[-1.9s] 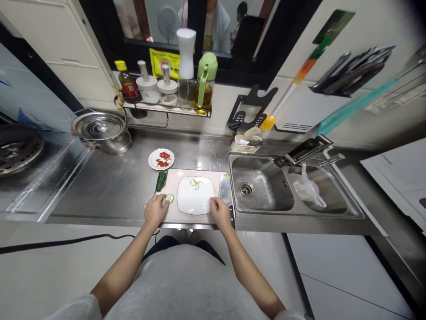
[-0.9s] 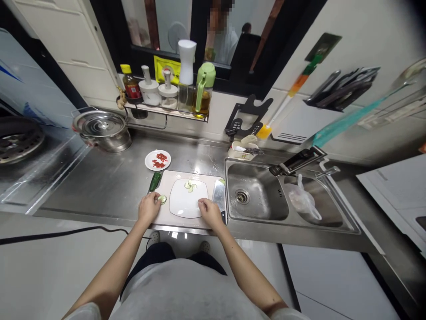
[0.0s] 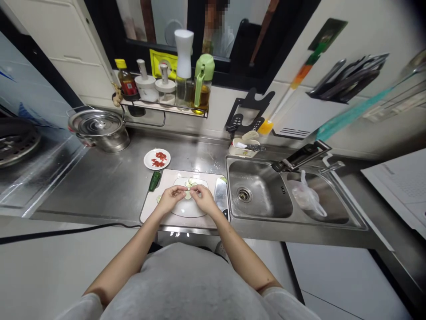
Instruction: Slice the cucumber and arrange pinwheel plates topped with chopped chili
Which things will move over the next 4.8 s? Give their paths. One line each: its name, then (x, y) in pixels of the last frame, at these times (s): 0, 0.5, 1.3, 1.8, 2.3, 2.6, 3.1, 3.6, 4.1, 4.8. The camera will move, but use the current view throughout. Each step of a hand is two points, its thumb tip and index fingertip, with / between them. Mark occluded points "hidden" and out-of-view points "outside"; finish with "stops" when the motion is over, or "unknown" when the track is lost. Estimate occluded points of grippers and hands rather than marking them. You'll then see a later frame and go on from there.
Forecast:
thin cucumber slice: (188, 195) (193, 198) (198, 201) (203, 195) stops
left hand: (187, 193)/(187, 190) (191, 195)/(192, 195) (194, 197)/(196, 197) (199, 194)/(202, 192) (199, 194)/(200, 191) (200, 194)/(200, 192) (200, 194)/(201, 193) (178, 194)/(180, 192) (163, 197)/(163, 195) (164, 196)/(166, 197)
right hand: (191, 191)/(189, 190) (196, 194)/(195, 197) (197, 199)/(197, 201) (205, 194)/(205, 197) (205, 201)/(204, 198) (204, 202)/(204, 197) (203, 203)/(204, 199) (208, 199)/(207, 197) (209, 200)/(207, 200) (207, 200)/(204, 200)

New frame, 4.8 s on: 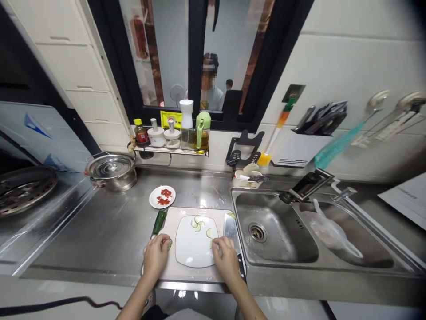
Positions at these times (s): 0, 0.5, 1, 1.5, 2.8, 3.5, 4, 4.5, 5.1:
thin cucumber slice: (168, 243) (184, 247) (191, 245) (194, 249) (198, 256) (208, 234) (208, 234) (209, 233) (211, 236)
left hand: (167, 240)/(169, 240) (184, 240)/(183, 236) (192, 242)/(190, 242) (193, 244)/(194, 246) (199, 256)/(197, 245) (207, 239)/(206, 234) (204, 238)/(205, 236) (205, 238)/(204, 235) (208, 234)/(206, 235)
right hand: (215, 243)/(211, 243) (191, 242)/(187, 236) (194, 241)/(192, 242) (196, 244)/(196, 245) (199, 255)/(202, 260) (212, 236)/(212, 237) (211, 234)/(212, 235) (215, 233)/(215, 233) (216, 236)/(217, 236)

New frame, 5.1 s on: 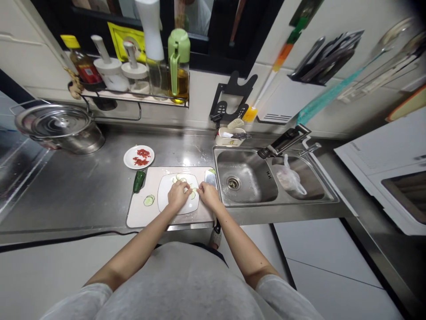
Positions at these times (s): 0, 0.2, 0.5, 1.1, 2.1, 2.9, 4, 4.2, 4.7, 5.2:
thin cucumber slice: (148, 200) (148, 200) (148, 200) (148, 200) (148, 199) (148, 201) (165, 206) (170, 207) (174, 198) (171, 198)
left hand: (191, 188)/(189, 188) (191, 188)/(189, 189) (191, 188)/(189, 189) (184, 186)/(185, 186) (149, 202)/(147, 197) (146, 201)/(147, 198) (165, 201)/(165, 200) (170, 203)/(169, 200) (169, 195)/(174, 205) (172, 196)/(170, 199)
right hand: (198, 189)/(200, 189) (197, 190)/(199, 188) (194, 195)/(198, 185) (198, 193)/(194, 188) (196, 200)/(191, 198) (193, 203)/(188, 201) (171, 200)/(168, 198) (173, 201)/(172, 204) (179, 194)/(177, 196) (177, 201)/(174, 200)

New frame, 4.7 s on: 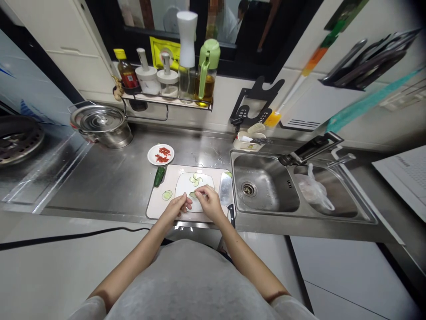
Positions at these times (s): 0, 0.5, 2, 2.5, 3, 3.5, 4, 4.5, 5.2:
thin cucumber slice: (193, 195) (191, 195) (192, 204) (192, 204) (192, 204) (191, 202) (193, 206) stops
thin cucumber slice: (167, 196) (167, 196) (167, 196) (167, 196) (167, 196) (167, 196) (167, 196) (167, 195) (186, 198)
left hand: (188, 191)/(191, 202) (192, 193)/(189, 196) (190, 199)/(191, 197) (190, 200)/(191, 198) (191, 199)/(192, 198) (190, 199)/(192, 197) (161, 197)/(161, 195) (166, 195)/(164, 195) (186, 196)/(182, 195)
right hand: (197, 192)/(195, 194) (196, 198)/(192, 197) (195, 204)/(194, 204) (193, 206)/(194, 205) (194, 207)/(194, 205) (194, 205)/(193, 202) (209, 200)/(206, 200) (206, 201)/(203, 200) (189, 193)/(188, 195)

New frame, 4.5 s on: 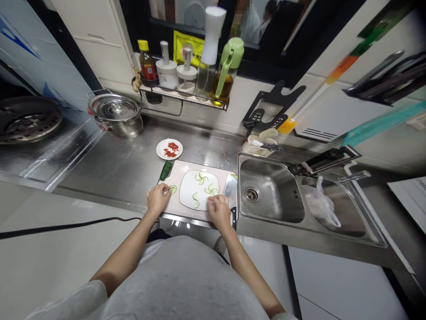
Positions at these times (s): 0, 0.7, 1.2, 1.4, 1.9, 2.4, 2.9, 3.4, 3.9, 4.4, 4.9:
thin cucumber slice: (172, 189) (192, 195) (193, 194) (193, 196) (196, 196) stops
left hand: (170, 190)/(169, 190) (192, 193)/(187, 192) (190, 192)/(189, 190) (191, 188)/(193, 190) (195, 191)/(193, 187) (196, 192)/(194, 184) (194, 193)/(194, 183) (193, 198)/(195, 196) stops
right hand: (210, 201)/(207, 199) (195, 191)/(193, 193) (198, 191)/(197, 194) (197, 192)/(196, 196) (198, 195)/(198, 198) (198, 195)/(198, 199) (198, 195)/(199, 199) (197, 197)/(200, 198) stops

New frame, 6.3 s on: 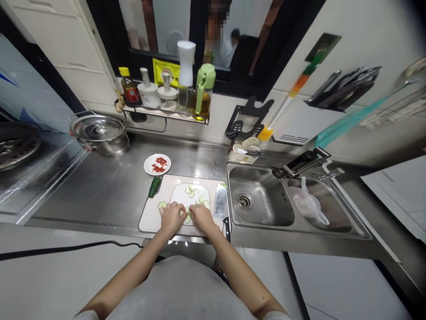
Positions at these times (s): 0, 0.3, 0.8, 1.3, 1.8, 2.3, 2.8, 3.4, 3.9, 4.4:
thin cucumber slice: (162, 205) (162, 205) (162, 205) (162, 205) (171, 202) (179, 203) (180, 197) stops
left hand: (186, 211)/(184, 212) (177, 206)/(176, 206) (162, 205)/(161, 203) (162, 206)/(163, 203) (171, 199)/(168, 193) (177, 199)/(176, 193) (176, 197)/(175, 192) (177, 193)/(177, 187) (174, 195)/(177, 188) (175, 195)/(177, 192)
right hand: (191, 211)/(191, 212) (197, 207)/(196, 205) (202, 208)/(201, 205) (202, 211)/(200, 208) (188, 199)/(187, 198) (182, 198)/(182, 200) stops

